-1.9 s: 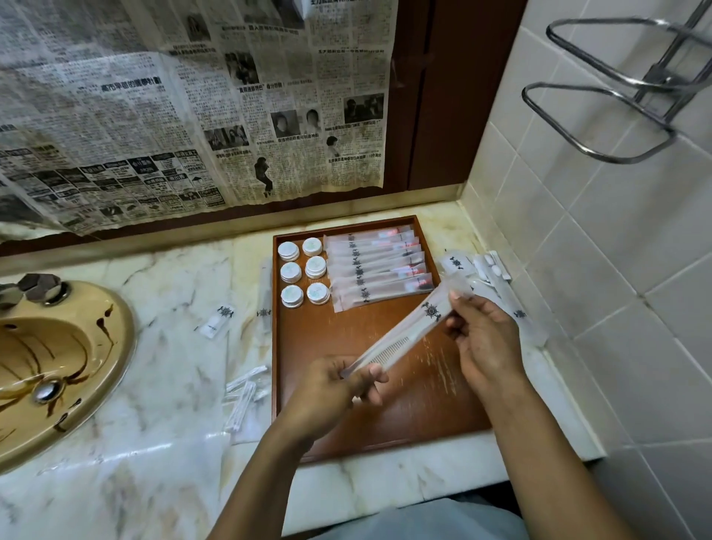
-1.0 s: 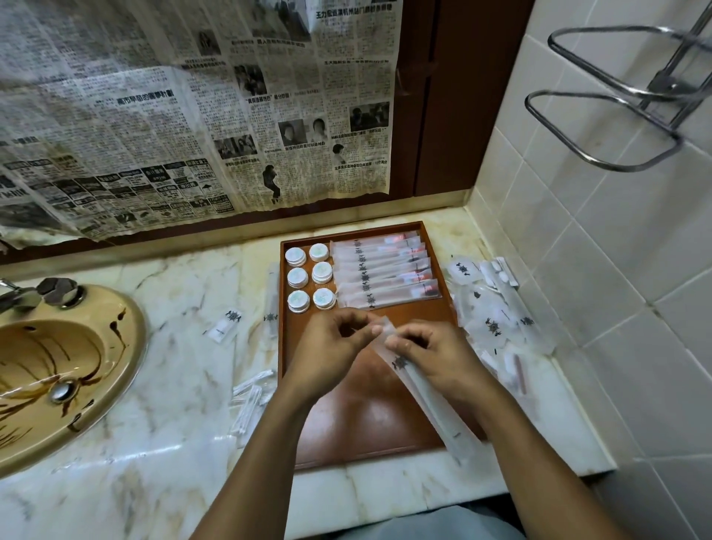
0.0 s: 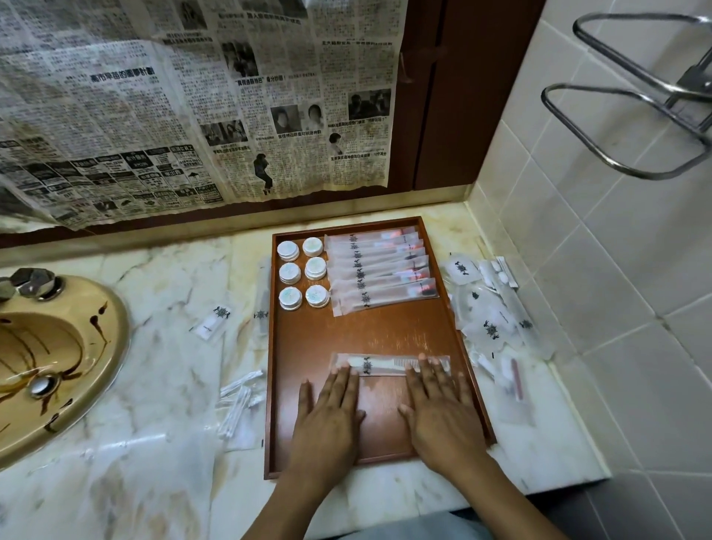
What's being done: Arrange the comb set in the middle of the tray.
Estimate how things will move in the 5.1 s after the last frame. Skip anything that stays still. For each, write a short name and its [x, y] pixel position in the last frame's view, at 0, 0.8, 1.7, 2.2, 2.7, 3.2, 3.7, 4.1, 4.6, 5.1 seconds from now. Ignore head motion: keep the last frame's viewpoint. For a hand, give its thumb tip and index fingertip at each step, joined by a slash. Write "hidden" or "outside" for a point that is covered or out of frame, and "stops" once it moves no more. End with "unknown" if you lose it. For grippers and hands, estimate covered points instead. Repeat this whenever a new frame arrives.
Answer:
comb in frosted sleeve: [390, 364] [390, 324] stops
comb in frosted sleeve: [263, 297] [263, 297] [263, 297] [263, 297] [259, 297] [255, 295] [372, 390] [385, 362] [387, 336] [382, 323]
left hand: [358, 415]/[351, 382] [375, 364]/[360, 333] [375, 364]/[359, 332] [306, 346]/[310, 332] [260, 324]/[255, 342] [233, 331]/[231, 319] [348, 396]/[347, 393] [343, 357]/[342, 362] [341, 338]/[339, 344] [341, 333]/[338, 330]
right hand: [403, 402]/[415, 372] [400, 350]/[415, 320] [402, 352]/[413, 320] [399, 376]/[410, 338] [401, 383]/[408, 356] [406, 369]/[412, 340] [413, 380]/[404, 363] [429, 347]/[429, 346] [431, 320]/[427, 319] [430, 317]/[423, 318]

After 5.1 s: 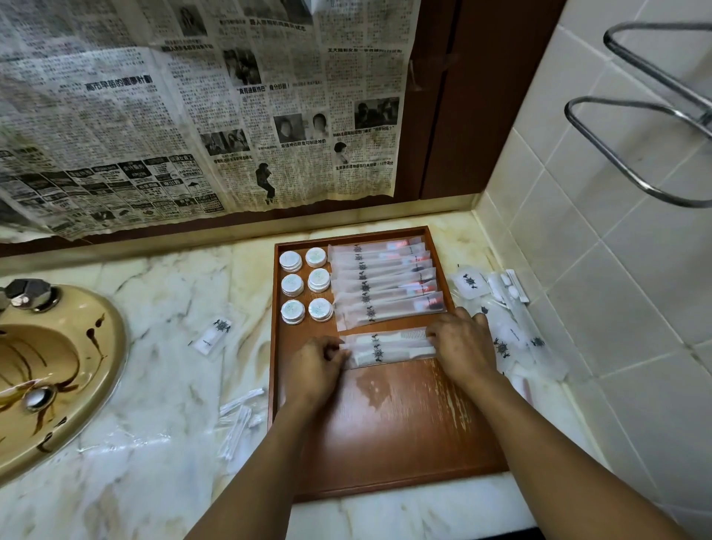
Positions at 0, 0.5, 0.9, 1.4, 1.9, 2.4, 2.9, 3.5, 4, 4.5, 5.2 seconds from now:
comb in frosted sleeve: [392, 352] [399, 351] [413, 356] [466, 371] stops
comb in frosted sleeve: [526, 325] [526, 325] [526, 325] [531, 331] [482, 328] [417, 346] [391, 382] [400, 368] stops
left hand: [345, 349]/[342, 346] [348, 351]/[342, 343] [351, 352]/[343, 343] [343, 359]/[337, 349] [434, 378]/[432, 350] [401, 337]/[410, 338] [332, 354]/[341, 360] [356, 373]/[351, 386] [350, 367]/[341, 370] [363, 369]/[355, 341] [356, 366]/[345, 337]
right hand: [438, 334]/[430, 335] [440, 332]/[432, 339] [445, 336]/[438, 330] [543, 385]/[540, 375] [479, 355]/[473, 352] [454, 344]/[449, 328] [427, 400]/[421, 406] [444, 355]/[441, 350] [443, 360]/[438, 337] [425, 355]/[417, 330] [435, 353]/[429, 331]

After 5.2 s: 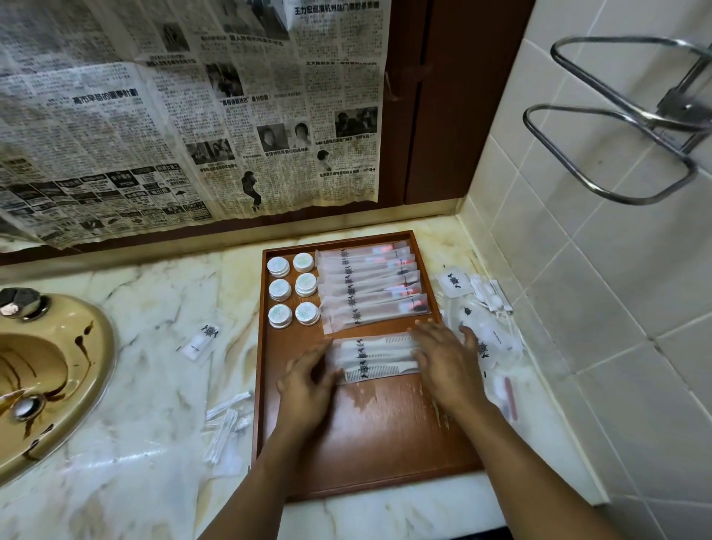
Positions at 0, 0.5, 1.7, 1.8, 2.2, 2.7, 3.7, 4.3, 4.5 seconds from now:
comb in frosted sleeve: hidden hidden [454, 350] [445, 374] [418, 354] [415, 413] [387, 386] stops
left hand: [341, 367]/[330, 339] [338, 380]/[323, 349] [374, 339]/[365, 319] [382, 346]/[375, 321] [377, 379]/[375, 372] [366, 358]/[375, 357] [343, 392]/[328, 407] stops
right hand: [418, 354]/[412, 332] [503, 366]/[502, 345] [527, 357]/[509, 357] [513, 358]/[494, 361] [468, 341]/[452, 337] [394, 386]/[385, 384] [435, 367]/[431, 366] [392, 375]/[395, 333] [387, 375]/[382, 334]

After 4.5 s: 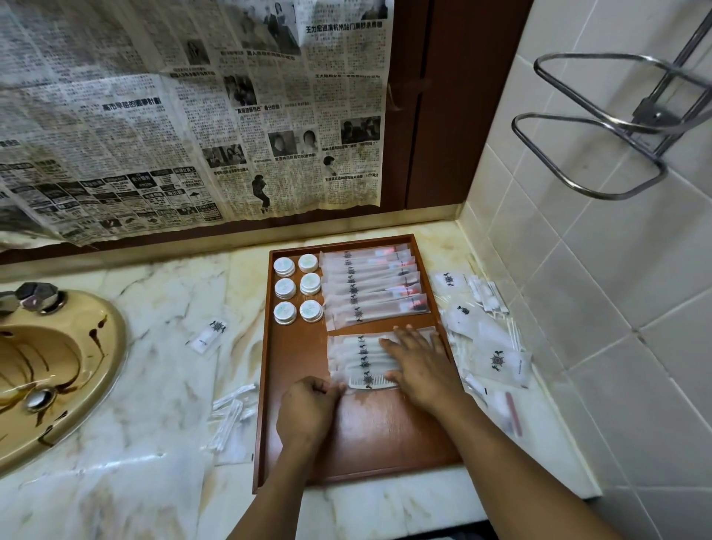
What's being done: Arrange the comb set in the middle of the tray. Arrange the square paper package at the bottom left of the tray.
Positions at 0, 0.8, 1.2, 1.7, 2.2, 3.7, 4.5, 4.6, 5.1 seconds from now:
square white paper packet: [207, 335] [207, 335] [207, 335] [207, 335] [205, 337] [298, 353] [296, 344] stops
square white paper packet: [500, 362] [500, 362] [500, 362] [500, 362] [500, 362] [500, 362] [500, 365] [499, 367] [419, 330]
left hand: [344, 380]/[331, 395] [346, 383]/[329, 399] [347, 386]/[330, 400] [236, 361]/[239, 354] [211, 349]/[197, 349] [285, 379]/[287, 355] [312, 367]/[321, 355] [318, 365]/[329, 353] [400, 361]/[395, 345]
right hand: [386, 369]/[382, 331] [388, 368]/[382, 335] [388, 368]/[380, 337] [359, 430]/[354, 420] [358, 425]/[353, 419] [409, 376]/[394, 357] [495, 385]/[503, 361] [496, 382]/[508, 355] [425, 325]/[423, 335]

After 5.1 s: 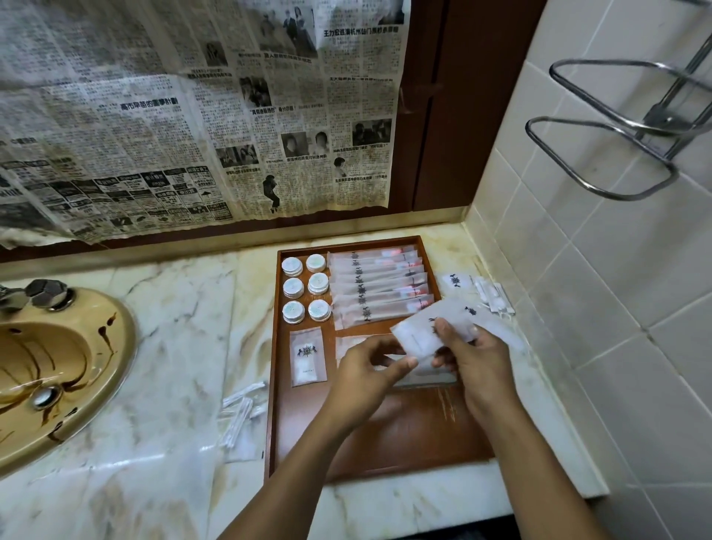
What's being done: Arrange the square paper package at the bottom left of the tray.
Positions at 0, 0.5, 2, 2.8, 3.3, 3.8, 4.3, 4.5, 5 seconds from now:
square white paper packet: [432, 328] [410, 346] [303, 354] stops
square white paper packet: [487, 323] [487, 323] [487, 323] [487, 323] [487, 323] [474, 324] [476, 305] [471, 300] [382, 351]
left hand: [412, 359]/[407, 343] [389, 374]/[388, 374] [295, 367]/[293, 345] [280, 368]/[291, 354] [295, 365]/[307, 348] [343, 360]/[354, 351] [359, 349]/[371, 344] [380, 328]/[388, 332] [377, 341]/[379, 347]
right hand: [438, 323]/[435, 334] [418, 339]/[418, 344] [311, 374]/[307, 358] [306, 380]/[298, 370] [393, 353]/[384, 334] [477, 341]/[484, 314] [500, 313]/[493, 306] [491, 312]/[489, 304] [415, 385]/[398, 368]

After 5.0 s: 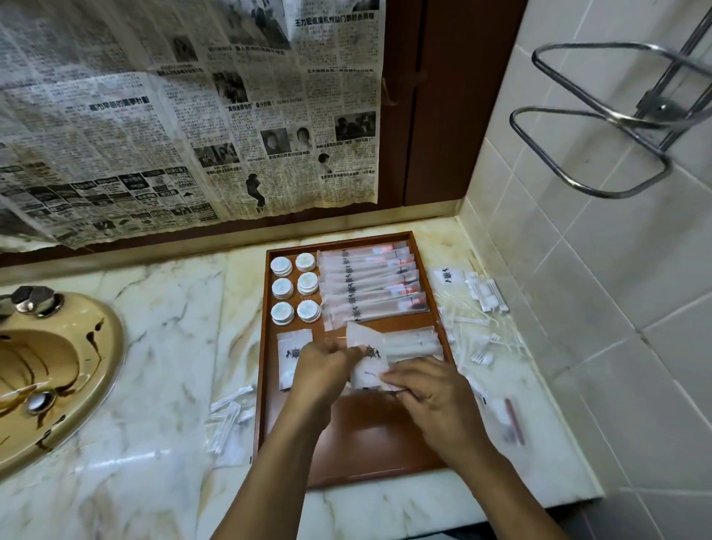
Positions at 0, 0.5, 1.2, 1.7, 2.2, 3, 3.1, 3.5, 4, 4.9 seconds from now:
square white paper packet: [368, 355] [336, 390] [293, 434] [284, 442] [273, 444] hidden hidden hidden hidden hidden
square white paper packet: hidden [385, 423] [331, 464] [325, 440] [296, 435] stops
left hand: [362, 346]/[364, 351] [333, 377]/[337, 376] [286, 439]/[278, 409] [272, 425]/[273, 415] [270, 425]/[269, 423] [271, 426]/[273, 426] [271, 425]/[273, 427] [271, 425]/[272, 426] [268, 428]/[271, 430] [269, 424]/[269, 421]
right hand: [401, 390]/[383, 374] [362, 378]/[359, 381] [320, 425]/[322, 431] [328, 406]/[325, 404] [301, 418]/[311, 409] [308, 429]/[315, 418] [309, 430]/[315, 420] [309, 432]/[311, 422] [307, 432]/[311, 424] [316, 428]/[320, 416]

